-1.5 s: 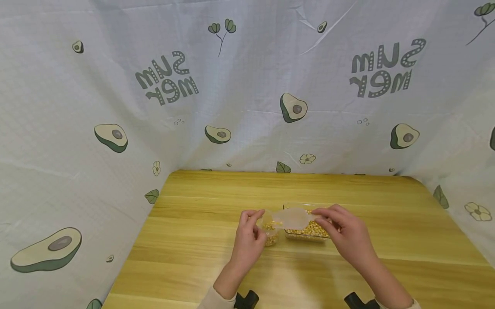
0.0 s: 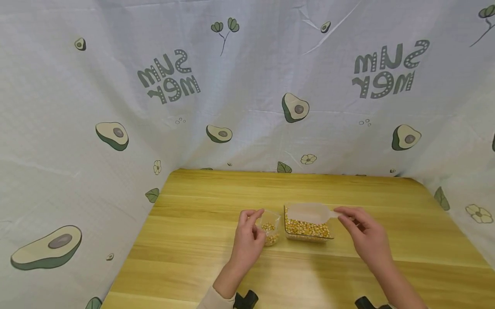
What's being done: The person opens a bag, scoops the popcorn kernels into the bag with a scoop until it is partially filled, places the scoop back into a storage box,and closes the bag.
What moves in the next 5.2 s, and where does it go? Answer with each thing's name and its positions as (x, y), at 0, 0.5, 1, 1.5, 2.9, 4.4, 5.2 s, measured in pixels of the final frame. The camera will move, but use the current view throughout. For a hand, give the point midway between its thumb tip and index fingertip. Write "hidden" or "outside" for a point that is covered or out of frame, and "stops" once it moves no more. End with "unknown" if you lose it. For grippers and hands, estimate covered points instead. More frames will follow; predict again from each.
translucent plastic scoop: (316, 213) (325, 216) (324, 221) (320, 223) (316, 223) (303, 214) (301, 219)
right hand: (347, 215) (356, 218) (351, 222) (342, 225) (341, 225) (330, 216) (327, 219)

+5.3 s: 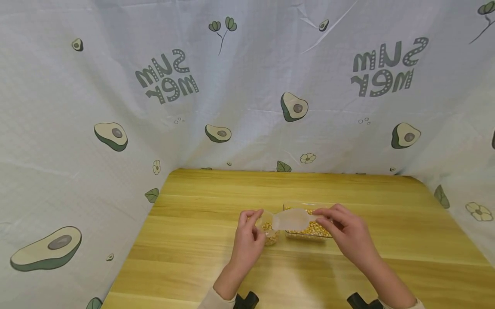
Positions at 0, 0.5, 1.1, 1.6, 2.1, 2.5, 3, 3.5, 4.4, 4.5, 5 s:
translucent plastic scoop: (298, 219) (299, 218) (314, 212) (320, 218) stops
right hand: (326, 219) (328, 218) (346, 215) (349, 221) (346, 224) (341, 218) (296, 215) (292, 218) (294, 223) stops

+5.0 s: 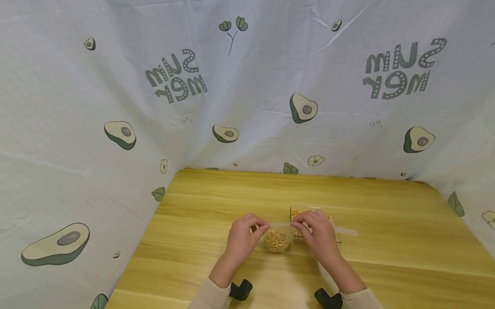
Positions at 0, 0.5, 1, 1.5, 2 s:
right hand: (302, 226) (288, 228) (287, 227) (290, 227) (296, 228)

